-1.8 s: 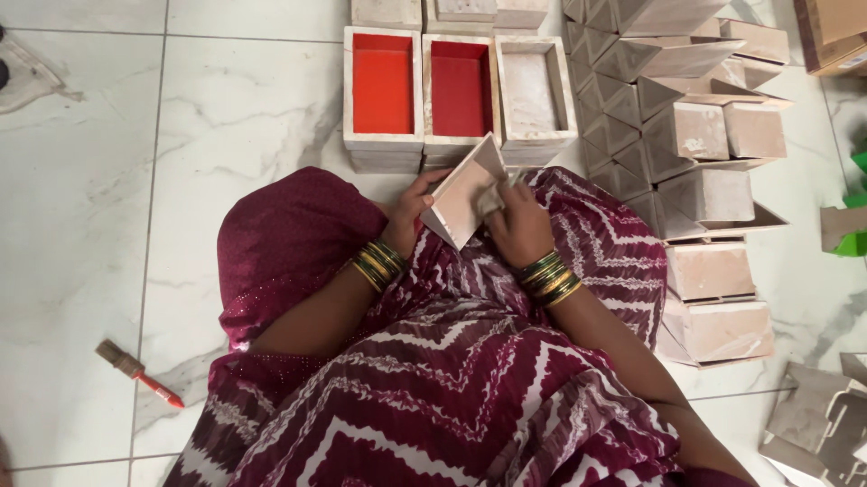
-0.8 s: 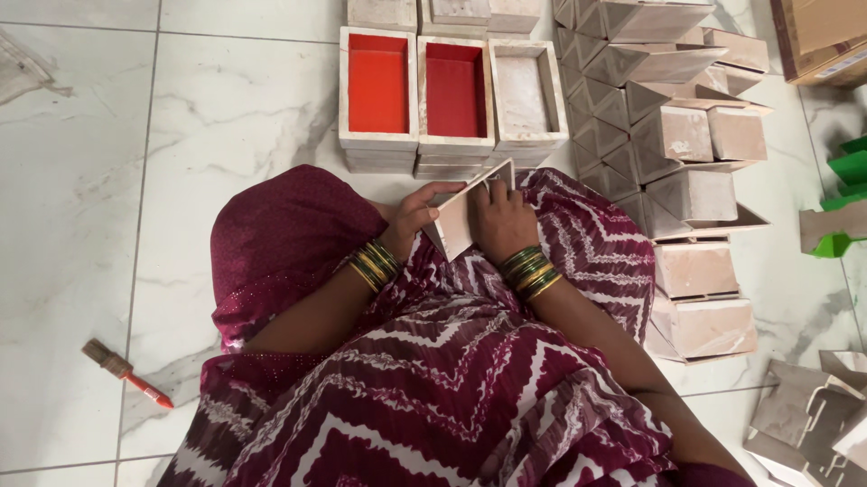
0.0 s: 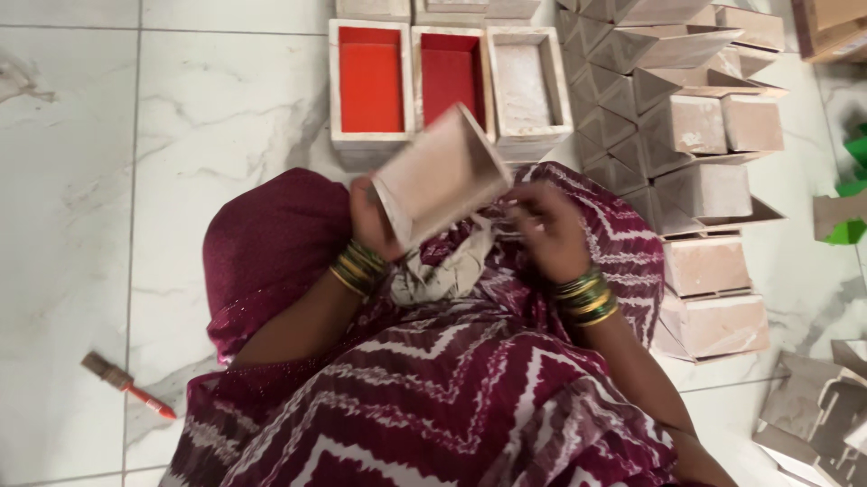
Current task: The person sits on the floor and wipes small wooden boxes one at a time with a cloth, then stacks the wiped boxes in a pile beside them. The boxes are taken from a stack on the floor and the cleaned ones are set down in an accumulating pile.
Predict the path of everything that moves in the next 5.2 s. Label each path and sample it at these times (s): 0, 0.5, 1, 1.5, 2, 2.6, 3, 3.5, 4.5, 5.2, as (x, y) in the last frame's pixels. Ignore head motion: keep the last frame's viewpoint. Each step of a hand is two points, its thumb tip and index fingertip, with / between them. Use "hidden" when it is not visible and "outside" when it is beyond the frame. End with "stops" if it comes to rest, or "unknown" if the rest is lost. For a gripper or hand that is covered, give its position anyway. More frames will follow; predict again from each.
angular wooden box: (440, 179) (535, 283) (751, 274) (733, 265) (733, 265) (720, 265) stops
crumpled off-white cloth: (443, 271) (443, 271) (443, 271) (443, 271) (443, 271) (450, 272) (481, 281) (466, 196) (432, 237) (426, 237)
angular wooden box: (749, 62) (749, 62) (749, 62) (749, 62) (749, 62) (749, 62) (749, 62) (749, 62) (749, 62) (756, 102)
left hand: (367, 173)/(414, 157) (425, 206)/(465, 236) (426, 209)/(445, 209) (426, 211)/(444, 209) (428, 211)/(444, 207) (468, 259)/(462, 246) (447, 269)/(458, 248) (458, 216)/(467, 206) (425, 239)/(433, 238) (421, 225)/(425, 232)
right hand: (508, 209)/(507, 193) (568, 347)/(572, 330) (726, 285)/(742, 288) (692, 273)/(704, 282) (693, 273)/(716, 259) (584, 285)/(597, 264) (499, 292)/(492, 247) (482, 221)/(479, 169) (704, 99)/(719, 56) (703, 117)/(721, 82)

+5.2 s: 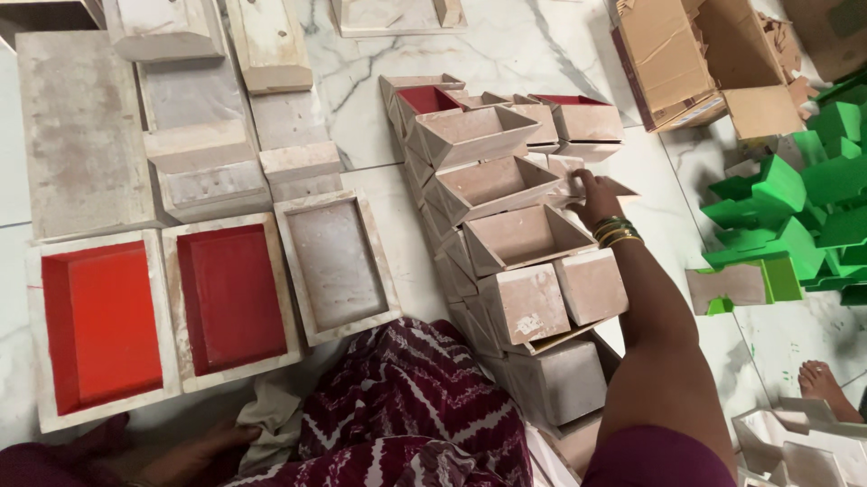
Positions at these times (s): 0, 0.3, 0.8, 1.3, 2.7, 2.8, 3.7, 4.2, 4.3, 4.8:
crumpled off-white cloth: (271, 422) (272, 418) (278, 418) (275, 420) (292, 394) (291, 397) (358, 365) (391, 326) (349, 348) (439, 303)
angular wooden box: (607, 189) (610, 192) (608, 198) (598, 199) (297, 239) (284, 251) (296, 260) (293, 265) (374, 287) (334, 379)
small angular wooden box: (562, 170) (562, 170) (564, 167) (561, 169) (242, 303) (223, 327) (197, 326) stops
left hand: (252, 423)/(272, 409) (252, 423)/(270, 421) (255, 423)/(279, 429) (247, 417)/(270, 427) (265, 396)/(280, 412) (266, 396)/(283, 409) (315, 360)/(329, 317) (313, 326)/(309, 315) (316, 370)/(323, 354) (248, 418)/(280, 389)
right hand: (563, 206)/(571, 171) (584, 189)/(588, 187) (556, 182)/(588, 168) (575, 175)/(586, 168) (290, 305)/(283, 285) (275, 325)/(264, 305) (381, 344)/(377, 298) (396, 342)/(375, 299) (352, 365)/(343, 317) (434, 316)/(446, 284)

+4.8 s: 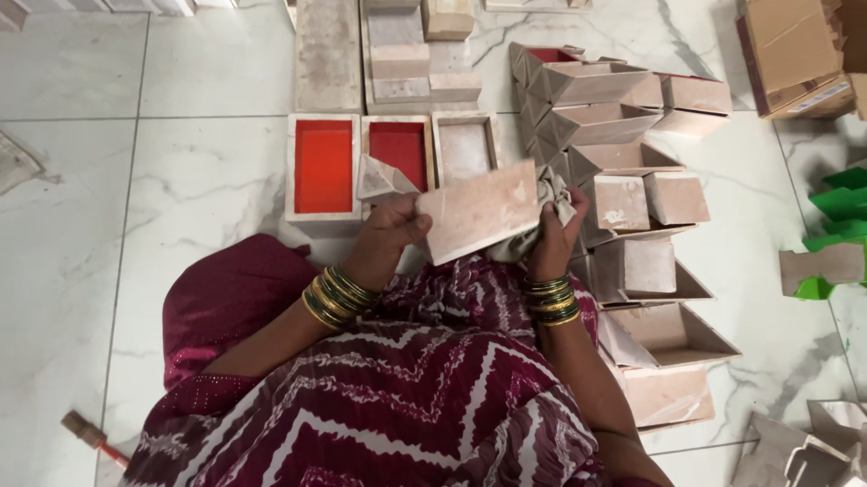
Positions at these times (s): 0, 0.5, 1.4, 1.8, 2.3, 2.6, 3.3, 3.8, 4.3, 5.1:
crumpled off-white cloth: (545, 206) (474, 244) hidden hidden hidden hidden hidden (391, 245) (389, 245) (410, 191)
angular wooden box: (478, 211) (449, 191) (486, 315) (721, 433) (677, 402) (676, 397) (673, 391) (665, 378) stops
left hand: (427, 218)/(442, 214) (389, 194)/(408, 195) (451, 347)/(473, 327) (422, 249)/(431, 245) (425, 257)/(438, 252) (432, 260)/(444, 255) (426, 249)/(436, 244) (315, 249)/(326, 242) (353, 253)/(363, 247) (357, 249)/(367, 241)
right hand: (542, 207)/(554, 187) (472, 245)/(474, 220) (494, 337)/(484, 319) (740, 454)/(734, 445) (710, 434)/(692, 426) (692, 430)/(678, 426) (692, 432)/(671, 409) (460, 284)/(447, 272) (404, 263)/(383, 255) (398, 207)/(407, 181)

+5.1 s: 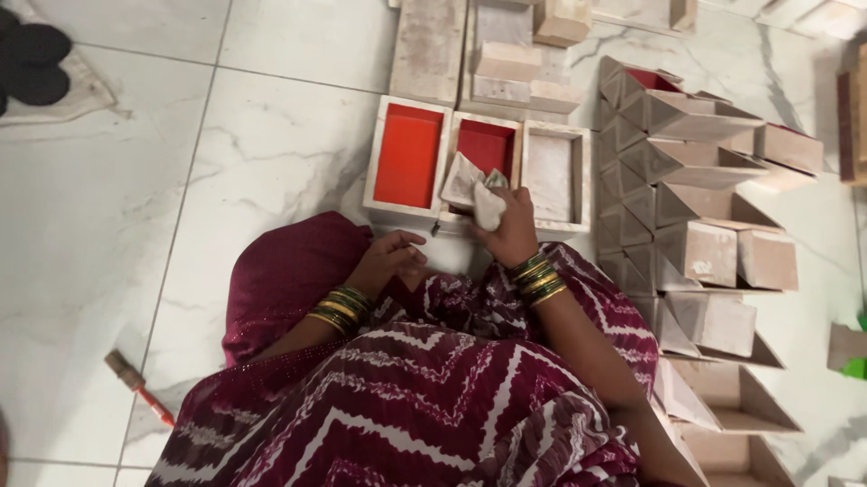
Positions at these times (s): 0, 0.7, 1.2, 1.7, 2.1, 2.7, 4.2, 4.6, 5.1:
crumpled off-white cloth: (489, 204) (438, 275) (462, 262) (458, 262) (468, 256) (436, 320) stops
small angular wooden box: (467, 183) (419, 243) (411, 228) (413, 233) (407, 220) (415, 229) (424, 264) (419, 259) (416, 259)
left hand: (412, 249)/(422, 242) (421, 270)/(430, 222) (413, 244)/(417, 212) (411, 245)/(417, 214) (375, 217)/(411, 212) (391, 227)/(414, 236) (406, 255)/(415, 257) (401, 253)/(406, 257) (402, 247)/(406, 258)
right hand: (470, 217)/(484, 191) (456, 283)/(430, 260) (444, 267)/(448, 244) (452, 274)/(453, 245) (461, 256)/(460, 237) (451, 292)/(444, 256) (734, 404)/(782, 402) (808, 394)/(770, 382) (783, 367)/(760, 360)

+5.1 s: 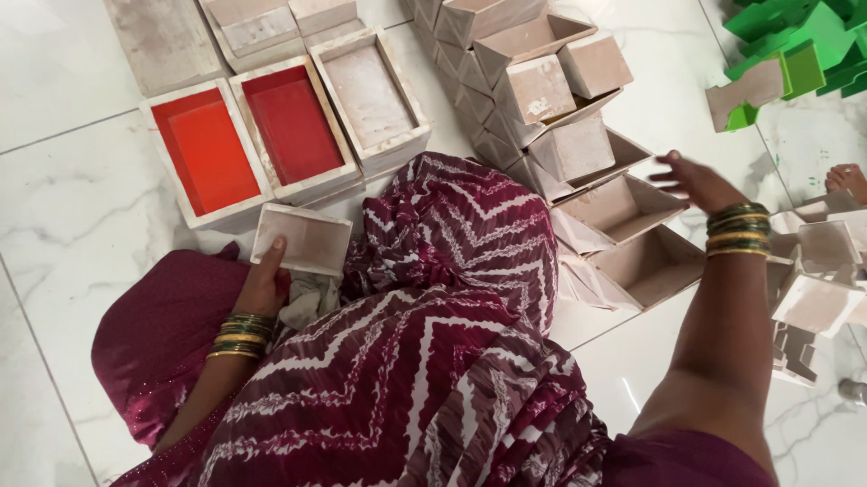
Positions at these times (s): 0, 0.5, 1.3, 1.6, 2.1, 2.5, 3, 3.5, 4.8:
crumpled off-white cloth: (310, 298) (310, 298) (310, 298) (362, 278) (344, 274) stops
small angular wooden box: (301, 241) (403, 237) (427, 231) (564, 200) (623, 208) (613, 202) (608, 202) stops
left hand: (277, 238)/(294, 245) (384, 229)/(389, 178) (400, 238)/(403, 204) (373, 240)/(387, 219) (341, 223)/(360, 217) stops
right hand: (662, 153)/(648, 156) (482, 245)/(441, 201) (471, 224)/(425, 219) (575, 236)/(591, 168) (619, 229)/(653, 175) (592, 219)/(629, 165) (587, 217)/(624, 160) (582, 220)/(628, 158) (576, 238)/(608, 165)

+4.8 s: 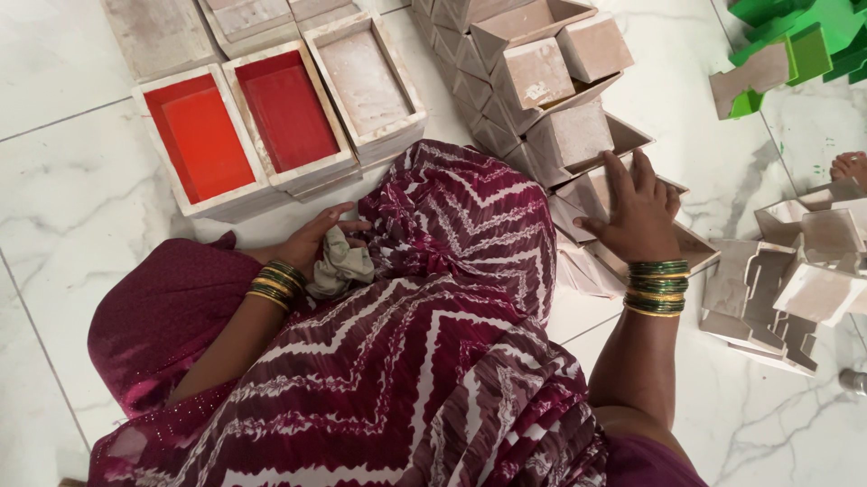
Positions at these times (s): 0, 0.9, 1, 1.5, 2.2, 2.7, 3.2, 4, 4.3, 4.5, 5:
crumpled off-white cloth: (340, 262) (341, 262) (340, 262) (338, 247) (379, 232) (412, 195) (416, 222) hidden hidden hidden hidden
left hand: (335, 210)/(355, 203) (336, 210)/(356, 203) (336, 210)/(355, 203) (316, 200)/(346, 171) (378, 233)/(393, 223) (399, 236)/(407, 220) (397, 245)/(410, 221) (343, 211)/(375, 211) (340, 218)/(370, 221) stops
right hand: (576, 228)/(608, 152) (578, 204)/(624, 151) (577, 202)/(623, 152) (456, 235)/(472, 173) (392, 239)/(388, 207) (420, 200)/(415, 185) (430, 217)/(414, 188) (591, 1)/outside (561, 21)/(543, 13) (567, 27)/(560, 25) (547, 15)/outside

